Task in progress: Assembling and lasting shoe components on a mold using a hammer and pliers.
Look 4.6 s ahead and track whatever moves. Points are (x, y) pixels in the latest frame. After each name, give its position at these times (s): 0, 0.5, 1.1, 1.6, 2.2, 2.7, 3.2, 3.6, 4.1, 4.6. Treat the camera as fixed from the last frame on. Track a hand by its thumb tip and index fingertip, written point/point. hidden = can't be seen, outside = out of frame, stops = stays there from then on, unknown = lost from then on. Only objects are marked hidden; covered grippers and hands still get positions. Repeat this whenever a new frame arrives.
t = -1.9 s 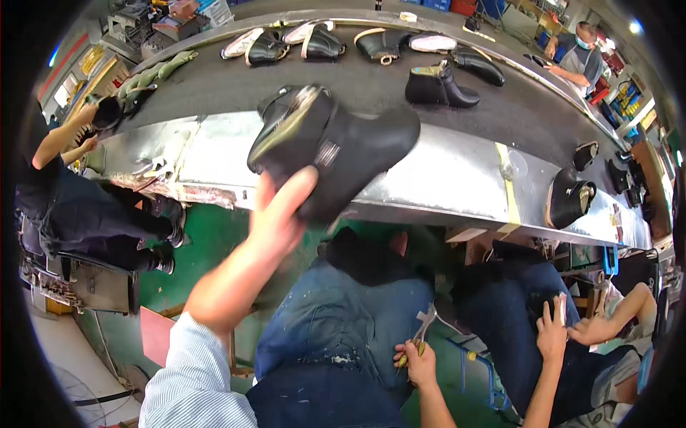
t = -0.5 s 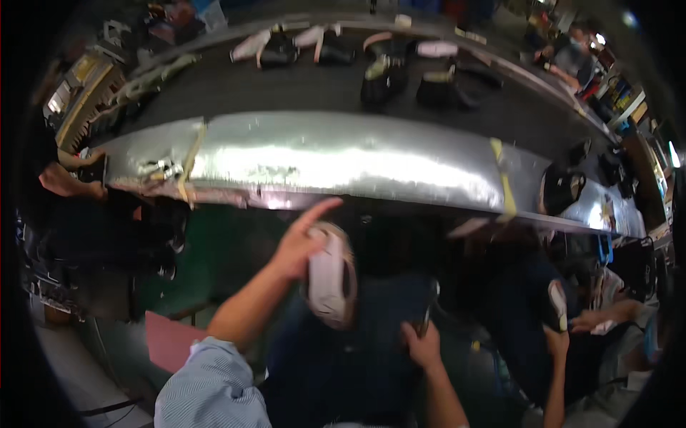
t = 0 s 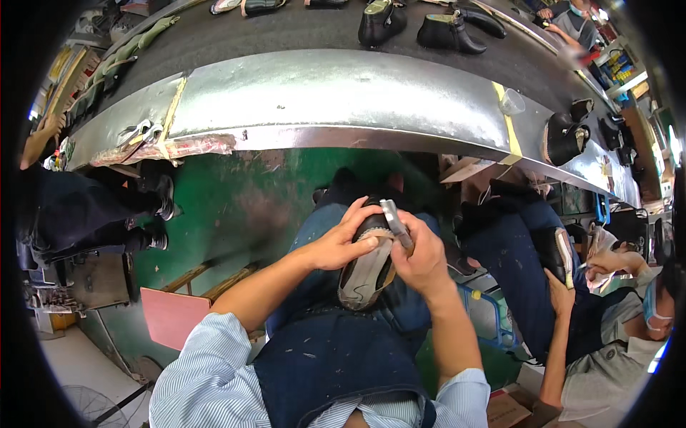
lasting pliers with yellow handles: (398, 228) (395, 270) (394, 261) (402, 236) (418, 260) (417, 291) (419, 269) (397, 269) (419, 263) (431, 228)
black ankle boot on a last: (367, 260) (363, 260) (363, 258) (363, 256) (379, 260) (396, 258) (399, 251) (383, 255) (395, 253) (395, 250)
left hand: (375, 244)/(381, 210) (367, 229)/(372, 204) (367, 232)/(372, 206) (364, 231)/(363, 202) (358, 277)/(382, 240) (385, 287)/(378, 243) (388, 291)/(381, 245) (359, 234)/(372, 239) (385, 244)/(381, 226) (396, 256)/(401, 232)
right hand: (393, 247)/(398, 221) (391, 292)/(387, 285) (398, 282)/(404, 274) (388, 261)/(400, 254) (401, 284)/(407, 274) (424, 311)/(426, 288) (429, 295)/(441, 291) (399, 289)/(405, 282) (427, 283)/(432, 257) (428, 248)/(429, 251)

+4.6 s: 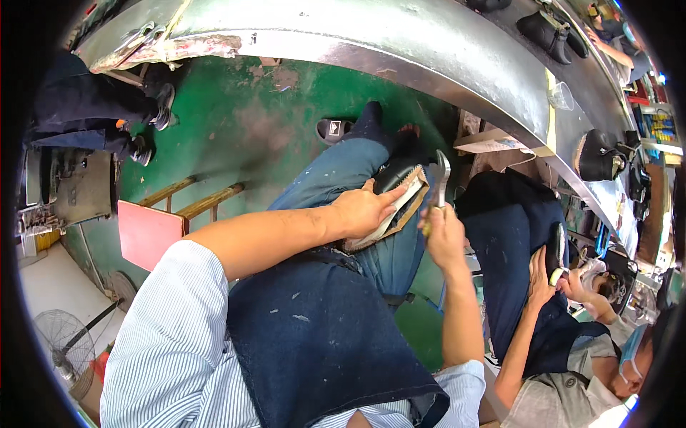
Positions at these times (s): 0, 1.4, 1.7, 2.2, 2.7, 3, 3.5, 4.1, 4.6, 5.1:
lasting pliers with yellow handles: (438, 190) (420, 271) (415, 262) (418, 244) (406, 235) (425, 209) (433, 209) (432, 187) (422, 216) (408, 224)
black ankle boot on a last: (394, 203) (419, 179) (400, 210) (399, 214) (404, 204) (404, 203) (405, 196) (404, 195) (400, 198) (399, 198)
left hand: (393, 210)/(404, 185) (424, 176)/(419, 140) (410, 167)/(404, 182) (392, 193)/(393, 188) (410, 203)/(403, 167) (408, 205)/(399, 164) (405, 195)/(419, 171) (403, 200)/(409, 167) (385, 221)/(383, 178) (384, 222)/(384, 177)
right hand: (430, 212)/(429, 215) (416, 275)/(410, 269) (408, 282)/(409, 270) (419, 266)/(430, 247) (395, 246)/(394, 247) (431, 226)/(441, 213) (438, 227)/(427, 224) (435, 195)/(430, 207) (423, 228)/(428, 233) (410, 238)/(417, 241)

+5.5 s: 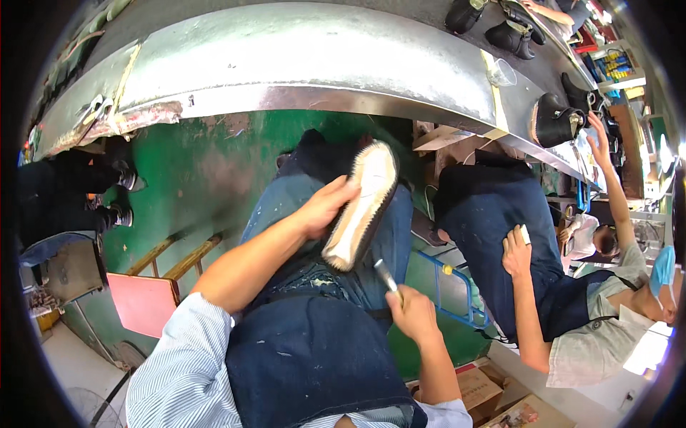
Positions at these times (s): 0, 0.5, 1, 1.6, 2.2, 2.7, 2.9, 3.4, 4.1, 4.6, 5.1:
lasting pliers with yellow handles: (390, 284) (381, 282) (372, 281) (372, 281) (372, 281) (372, 281) (372, 281) (372, 281) (372, 281) hidden hidden
black ankle boot on a last: (361, 205) (353, 219) (358, 225) (354, 224) (328, 129) outside (457, 5) stops
black ankle boot with strap: hidden hidden hidden hidden outside outside outside outside (379, 20) (370, 26) (370, 26)
left hand: (353, 178)/(367, 185) (339, 189)/(357, 193) (343, 198)/(366, 209) (344, 208)/(330, 183) (287, 98)/(315, 80) (420, 4)/outside (439, 3)/outside outside outside outside outside
right hand: (393, 295)/(398, 295) (376, 244)/(386, 214) (383, 221)/(380, 204) (376, 252)/(394, 238) (391, 257)/(401, 242) (385, 236)/(393, 227) (389, 222)/(395, 214) (394, 203)/(395, 202) (393, 201)/(395, 202) (392, 207)/(392, 204) (381, 231)/(383, 228)

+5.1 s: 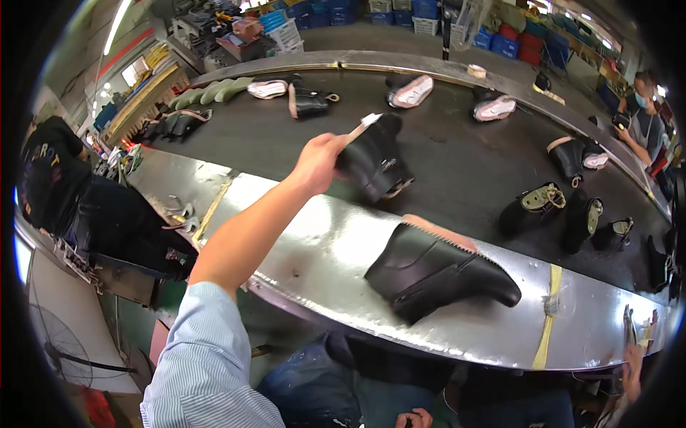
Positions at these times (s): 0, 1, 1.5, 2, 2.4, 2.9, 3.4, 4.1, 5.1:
lasting pliers with yellow handles: hidden outside outside (343, 407) (352, 399) (343, 399) (352, 381) (348, 379) (366, 372)
black ankle boot with white insole: (374, 157) (269, 226) (271, 412) (301, 400) (298, 398) (297, 396) (304, 395) (303, 393) (320, 389)
left hand: (344, 140)/(350, 143) (265, 246)/(235, 211) (286, 408)/(298, 386) (312, 379)/(328, 360) (308, 377)/(322, 359) (308, 372)/(319, 355) (309, 373)/(325, 351) (310, 375)/(327, 349) (299, 391)/(311, 374)
right hand: (401, 417)/(404, 415) outside outside outside/(326, 421) (329, 418)/(334, 414) (331, 423)/(336, 416) (321, 403)/(334, 393) (321, 402)/(331, 399) (329, 396)/(347, 390)

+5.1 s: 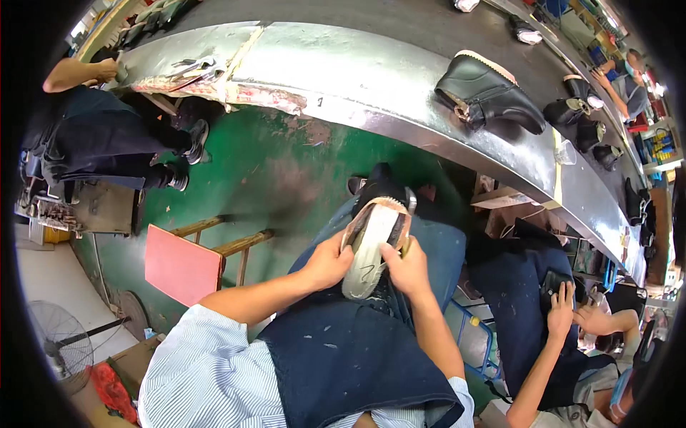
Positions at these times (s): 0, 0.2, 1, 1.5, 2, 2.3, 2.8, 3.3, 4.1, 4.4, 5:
lasting pliers with yellow handles: (408, 223) (434, 242) (437, 298) (445, 286) (423, 273) (411, 277) (438, 260) (461, 233) (431, 272) (431, 276) (411, 254)
black ankle boot with white insole: (374, 241) (395, 252) (424, 265) (431, 260) (411, 262) (417, 257) (420, 256) (419, 255) (417, 259) (419, 253) (403, 243)
left hand: (351, 249)/(358, 229) (371, 260)/(390, 234) (412, 287)/(409, 245) (416, 289)/(412, 247) (400, 240)/(406, 248) (403, 232)/(399, 237) (417, 252)/(422, 227) (417, 256)/(429, 235) (397, 271)/(394, 248) (400, 280)/(403, 238) (373, 248)/(389, 226)
right hand: (386, 247)/(398, 241) (404, 266)/(412, 250) (437, 321)/(445, 299) (447, 312)/(455, 315) (424, 295)/(429, 289) (405, 292)/(412, 284) (438, 281)/(445, 266) (454, 257)/(455, 258) (429, 285)/(429, 290) (430, 290)/(422, 299) (406, 277)/(407, 268)

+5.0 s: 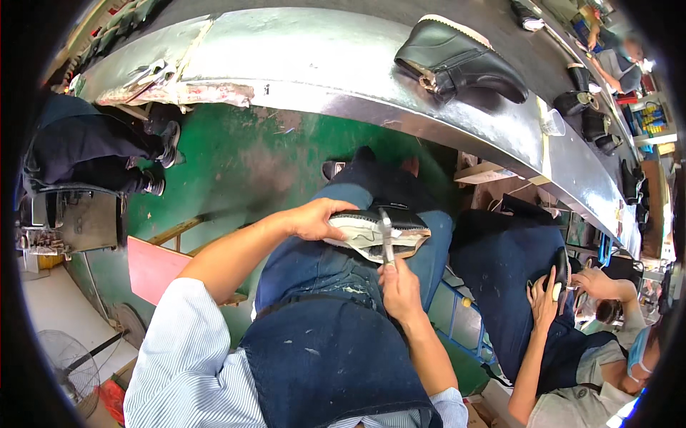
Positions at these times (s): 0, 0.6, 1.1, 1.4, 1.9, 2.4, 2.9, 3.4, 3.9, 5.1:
lasting pliers with yellow handles: (387, 242) (406, 248) (439, 293) (436, 300) (429, 279) (412, 268) (436, 250) (429, 241) (432, 250) (412, 298)
black ankle boot with white insole: (377, 231) (380, 231) (412, 233) (407, 244) (411, 251) (408, 239) (411, 239) (406, 235) (406, 234) (428, 223)
left hand: (344, 239)/(361, 214) (346, 239)/(360, 212) (419, 237)/(440, 184) (409, 216)/(412, 230) (404, 230)/(407, 225) (405, 237)/(400, 216) (410, 247)/(405, 207) (401, 240)/(405, 205) (402, 239)/(417, 214) (423, 255)/(452, 216)
right hand: (382, 267)/(383, 257) (413, 266)/(402, 261) (434, 299)/(423, 296) (422, 315)/(420, 306) (427, 301)/(437, 280) (400, 281)/(405, 277) (435, 269)/(443, 253) (421, 259)/(418, 260) (425, 267)/(416, 265) (416, 290)/(457, 255)

